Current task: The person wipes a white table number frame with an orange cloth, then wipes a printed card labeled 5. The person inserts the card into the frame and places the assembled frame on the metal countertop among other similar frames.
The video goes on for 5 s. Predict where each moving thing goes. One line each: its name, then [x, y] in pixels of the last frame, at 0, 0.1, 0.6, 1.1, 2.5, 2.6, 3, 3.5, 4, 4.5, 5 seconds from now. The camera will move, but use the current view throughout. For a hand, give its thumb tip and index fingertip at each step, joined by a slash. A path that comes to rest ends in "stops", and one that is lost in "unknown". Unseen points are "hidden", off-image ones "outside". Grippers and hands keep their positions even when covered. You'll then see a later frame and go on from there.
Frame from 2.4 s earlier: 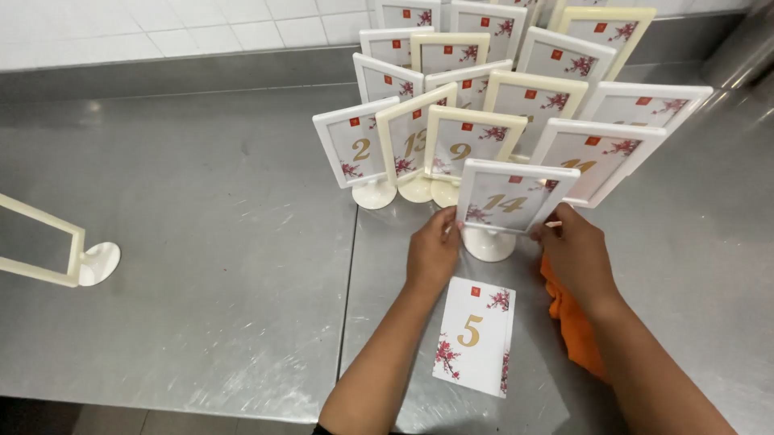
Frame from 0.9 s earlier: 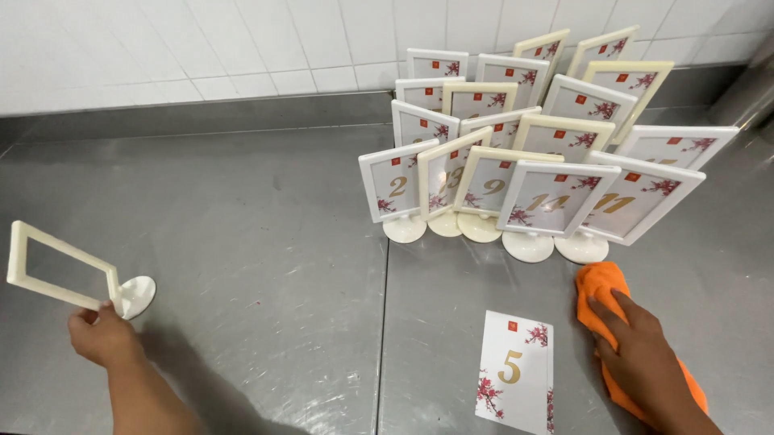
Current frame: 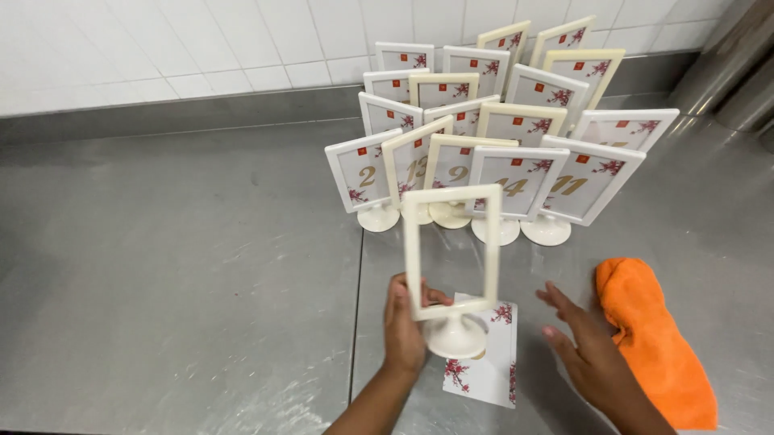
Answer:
empty cream table number frame: [452, 266] [494, 271] [549, 259] [536, 262] [516, 261] [523, 262] [515, 259] [516, 261] [510, 258] [529, 267] [531, 269]
orange cloth: [653, 341] [653, 341] [653, 341] [642, 327] [534, 348] [519, 350] [548, 344] [553, 342] [557, 336] [538, 331] [525, 333]
left hand: [399, 290]/[422, 284] [435, 286]/[461, 287] [471, 247]/[540, 237] [465, 247]/[535, 243] [459, 252]/[520, 236] [467, 256]/[525, 239] [459, 256]/[517, 232] [458, 253]/[517, 234] [451, 252]/[513, 233] [472, 258]/[531, 244] [478, 257]/[532, 244]
right hand: [549, 333]/[552, 287] [541, 327]/[539, 286] [586, 317]/[591, 285] [606, 310]/[635, 274] [553, 356]/[527, 330] [535, 367]/[505, 341] [578, 356]/[542, 323] [569, 351]/[544, 324] [578, 348]/[551, 321] [564, 349]/[526, 320] [557, 355]/[513, 326]

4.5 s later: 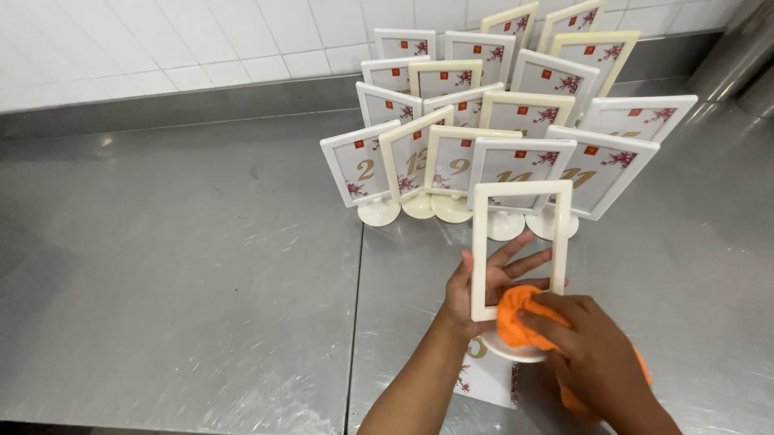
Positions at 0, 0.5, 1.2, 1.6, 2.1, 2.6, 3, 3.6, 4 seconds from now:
empty cream table number frame: [520, 262] [523, 264] [518, 263] [521, 263] [534, 280] [529, 278] [517, 268] [539, 290] [539, 282]
orange cloth: [535, 326] [522, 328] [552, 327] [527, 332] [585, 292] [582, 285] [573, 305] [588, 274] [609, 274]
left hand: [466, 251]/[529, 236] [472, 250]/[529, 237] [472, 259]/[525, 233] [475, 251]/[530, 236] [483, 262]/[549, 254] [481, 262]/[543, 253] [466, 252]/[530, 240] [506, 276]/[553, 260] [496, 274]/[549, 253]
right hand: [561, 345]/[522, 316] [555, 351]/[509, 321] [577, 340]/[542, 310] [549, 338]/[519, 317] [620, 303]/[604, 264] [611, 307]/[598, 260] [583, 315]/[584, 279] [618, 294]/[602, 261] [635, 287]/[621, 243]

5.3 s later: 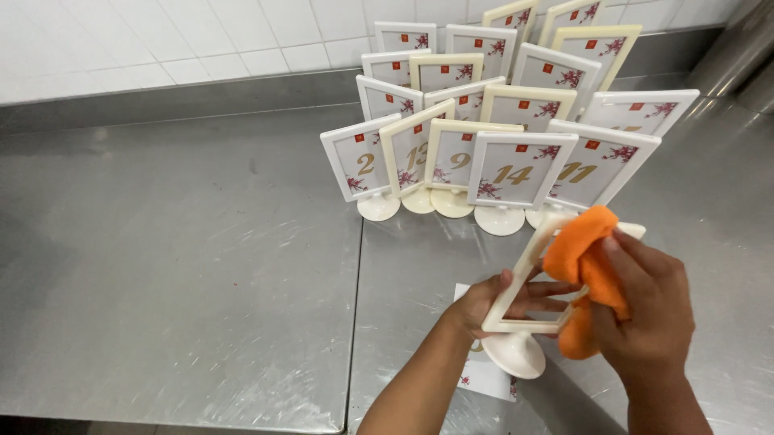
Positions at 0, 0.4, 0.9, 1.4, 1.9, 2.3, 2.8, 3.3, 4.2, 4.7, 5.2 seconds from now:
empty cream table number frame: [549, 288] [546, 282] [536, 266] [536, 268] [541, 273] [540, 268] [525, 264] [520, 263] [520, 255] [565, 250] [539, 264]
orange cloth: [584, 266] [636, 256] [501, 302] [494, 301] [499, 296] [481, 335] [522, 318] [548, 312] [635, 334] stops
left hand: [508, 273]/[553, 265] [500, 264]/[559, 257] [482, 246]/[544, 244] [486, 243]/[542, 243] [488, 249]/[549, 249] [484, 247]/[542, 244] [473, 246]/[534, 238] [469, 244]/[529, 236] [497, 271]/[510, 223] [456, 237]/[495, 212] [480, 245]/[547, 244]
right hand: [613, 295]/[610, 246] [656, 284]/[669, 231] [508, 314]/[482, 304] [514, 335]/[486, 302] [519, 330]/[493, 293] [502, 342]/[474, 338] [545, 360]/[521, 318] [580, 338]/[550, 310] [514, 337]/[525, 286] [599, 300]/[599, 283] [583, 300]/[590, 277]

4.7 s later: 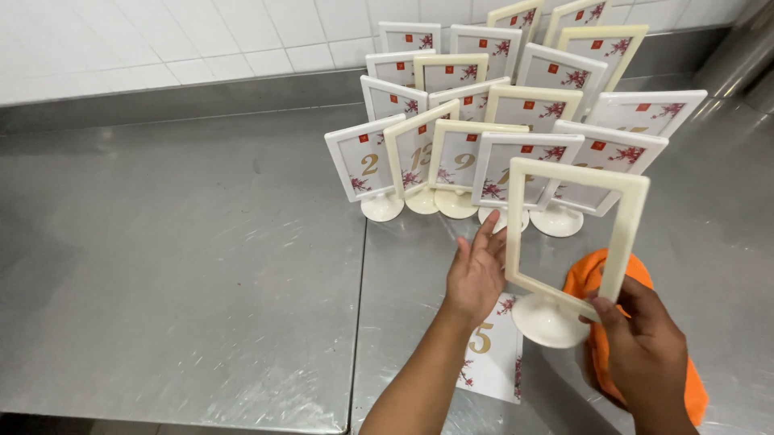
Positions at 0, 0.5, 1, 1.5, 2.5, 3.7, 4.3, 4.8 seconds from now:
empty cream table number frame: [568, 250] [542, 264] [529, 258] [523, 253] [538, 261] [533, 260] [540, 259] [549, 264]
orange cloth: [629, 336] [629, 336] [634, 327] [558, 334] [506, 343] [508, 342] [513, 326] [507, 322]
left hand: [458, 237]/[498, 212] [482, 244]/[550, 243] [469, 245]/[540, 235] [466, 246]/[528, 229] [485, 249]/[546, 242] [480, 244]/[543, 242] [489, 247]/[549, 243] [499, 252]/[554, 246]
right hand: [602, 301]/[603, 284] [586, 301]/[593, 277] [563, 316]/[590, 283] [588, 348]/[549, 314] [545, 359]/[495, 339] [546, 356]/[504, 334] [539, 350]/[504, 323] [532, 351]/[494, 322]

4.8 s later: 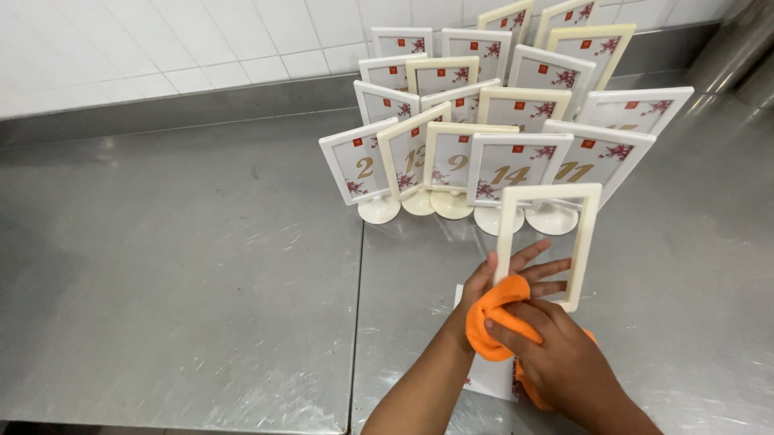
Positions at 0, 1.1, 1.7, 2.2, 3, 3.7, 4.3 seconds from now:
empty cream table number frame: [544, 261] [543, 273] [533, 266] [534, 268] [522, 255] [542, 268] [542, 272]
orange cloth: [504, 320] [612, 283] [602, 272] [606, 266] [568, 296] [612, 249] [595, 251]
left hand: [495, 251]/[549, 244] [486, 255]/[555, 251] [474, 250]/[545, 245] [475, 253]/[545, 248] [466, 244]/[533, 234] [489, 257]/[551, 248] [497, 257]/[556, 252]
right hand: [530, 349]/[491, 321] [649, 300]/[633, 243] [630, 289]/[612, 246] [640, 290]/[619, 248] [590, 310]/[568, 281] [648, 265]/[618, 228] [629, 268]/[603, 233]

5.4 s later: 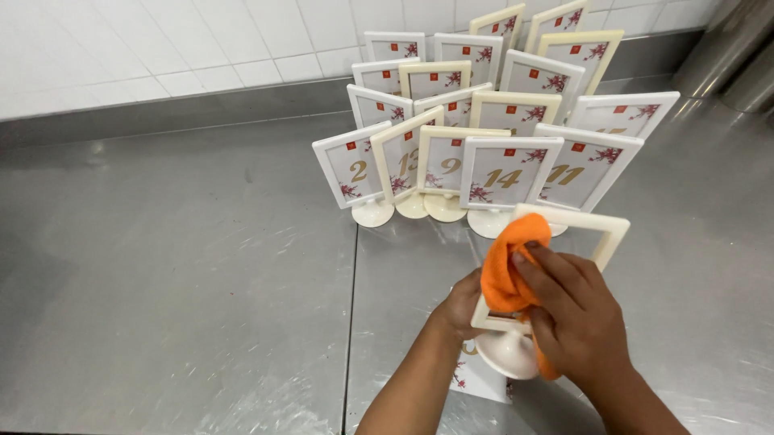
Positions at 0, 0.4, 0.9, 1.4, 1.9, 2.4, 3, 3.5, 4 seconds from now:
empty cream table number frame: [544, 280] [529, 266] [516, 258] [500, 247] [495, 244] [470, 217] [458, 202] [456, 208] [456, 208]
orange cloth: [516, 271] [482, 320] [488, 344] [585, 314] [632, 327] stops
left hand: [470, 241]/[538, 244] [472, 242]/[536, 246] [461, 244]/[527, 239] [446, 239]/[509, 226] [455, 245]/[501, 219] [454, 248]/[424, 211] [445, 229]/[414, 205] [485, 289]/[474, 265] [472, 311]/[467, 273]
right hand: [544, 296]/[516, 264] [507, 340]/[467, 316] [507, 352]/[471, 341] [608, 328]/[580, 292] [519, 321]/[520, 283] [498, 257]/[505, 246] [482, 227]/[488, 215] [491, 331]/[497, 284] [512, 308]/[507, 281]

